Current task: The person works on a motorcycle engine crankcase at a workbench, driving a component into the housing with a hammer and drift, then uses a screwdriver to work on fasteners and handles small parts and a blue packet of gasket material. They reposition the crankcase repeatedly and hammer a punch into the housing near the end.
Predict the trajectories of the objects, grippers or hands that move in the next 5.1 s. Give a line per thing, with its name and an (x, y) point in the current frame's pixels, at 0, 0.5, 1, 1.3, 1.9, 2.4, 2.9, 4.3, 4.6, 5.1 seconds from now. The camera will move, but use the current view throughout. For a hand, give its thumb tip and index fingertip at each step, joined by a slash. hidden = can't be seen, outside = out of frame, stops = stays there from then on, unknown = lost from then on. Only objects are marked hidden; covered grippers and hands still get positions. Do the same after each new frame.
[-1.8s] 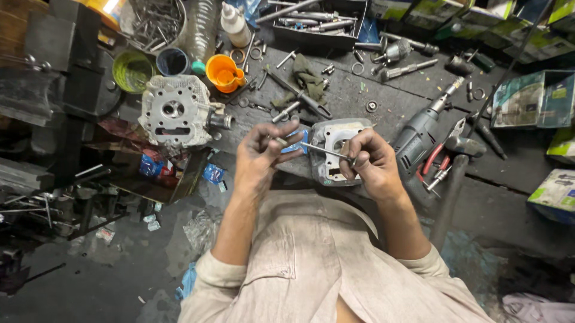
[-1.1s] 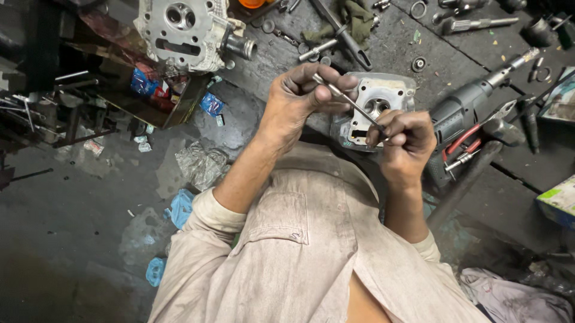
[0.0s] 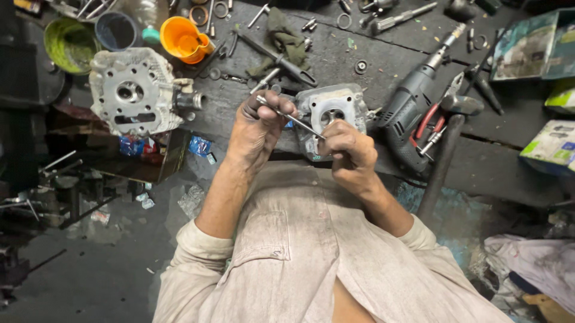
grey engine cylinder head housing: (332, 118) (332, 118) (332, 118) (332, 118) (332, 118) (332, 118) (332, 118) (335, 123) (327, 125) (333, 134)
thin steel engine valve: (293, 119) (290, 118) (297, 114) (297, 123) hidden hidden (409, 51) (413, 47) stops
small metal valve guide sleeve: (274, 109) (274, 101) (286, 101) (290, 110) hidden hidden hidden hidden hidden hidden
left hand: (265, 113)/(275, 103) (286, 118)/(291, 111) (308, 121)/(302, 108) (297, 114)/(288, 103) (354, 134)/(375, 98) (244, 315)/(273, 270) (311, 133)/(294, 136) (305, 159)/(301, 138) (291, 154)/(295, 134) (350, 93)/(323, 94)
right hand: (331, 145)/(328, 148) (325, 157)/(319, 155) (329, 154)/(325, 149) (330, 154)/(321, 151) (362, 118)/(395, 107) (388, 51)/(388, 30) (418, 50)/(425, 36) (378, 122)/(377, 109) (370, 129)/(371, 118) (337, 168)/(327, 157)

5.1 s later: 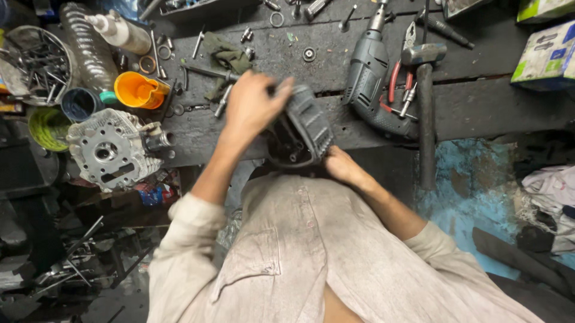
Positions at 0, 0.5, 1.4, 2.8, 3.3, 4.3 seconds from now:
grey engine cylinder head housing: (298, 127) (318, 116) (299, 110) (308, 111) stops
knurled steel drift punch: (223, 100) (223, 100) (223, 100) (223, 100) (223, 100) (241, 57)
long black tool with loop end: (214, 74) (214, 74) (214, 74) (214, 74) (228, 75) (190, 43)
olive green rag: (226, 58) (226, 58) (226, 58) (226, 58) (226, 58) (218, 41)
left hand: (292, 84)/(272, 93) (283, 91)/(265, 87) (267, 110)/(259, 99) (267, 76)/(273, 63) (210, 87)/(220, 67) (243, 69)/(231, 62)
right hand: (317, 157)/(305, 151) (368, 132)/(365, 127) (334, 124)/(348, 123) (358, 98)/(367, 82) (361, 92)/(367, 77) (339, 111)/(340, 100)

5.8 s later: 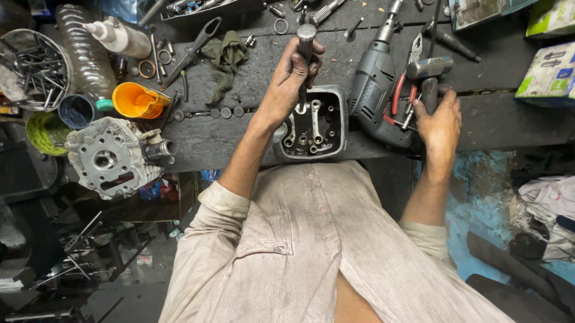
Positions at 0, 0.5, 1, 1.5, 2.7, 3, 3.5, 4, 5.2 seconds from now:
knurled steel drift punch: (305, 56) (305, 57) (304, 59) (303, 63) (302, 68) (302, 67) (302, 71) (303, 62) (305, 64)
dark-handled hammer: (429, 103) (430, 103) (455, 91) (427, 124) (417, 123) (426, 110) (413, 130) (458, 98) (426, 123)
left hand: (298, 55)/(321, 51) (312, 79)/(316, 58) (309, 88)/(308, 72) (307, 86)/(310, 75) (305, 88)/(309, 76) (306, 88)/(311, 77) (317, 81)/(312, 74) (330, 60)/(314, 79) (328, 65)/(319, 80)
right hand: (414, 103)/(442, 91) (419, 100)/(442, 94) (476, 71)/(455, 68) (402, 50)/(387, 66) (358, 42)/(357, 49) (375, 22)/(363, 26) (353, 53)/(348, 59) outside (363, 37)/(356, 58)

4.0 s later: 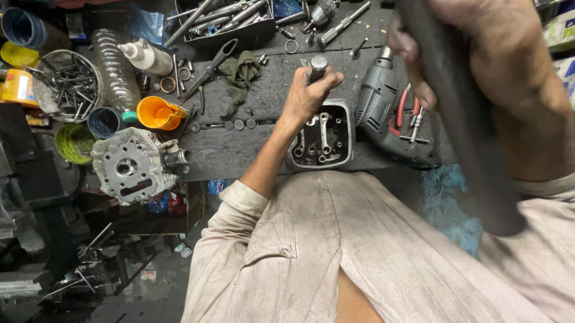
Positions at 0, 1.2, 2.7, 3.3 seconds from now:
knurled steel drift punch: (316, 74) (317, 76) (316, 85) (316, 82)
dark-handled hammer: (454, 99) (428, 126) (421, 135) (436, 70)
left hand: (338, 74)/(323, 92) (336, 80)/(328, 93) (337, 89)/(326, 99) (335, 90)/(320, 100)
right hand: outside/(399, 16) (369, 52)/(363, 71) (350, 75)/(347, 87) (451, 15)/(418, 24)

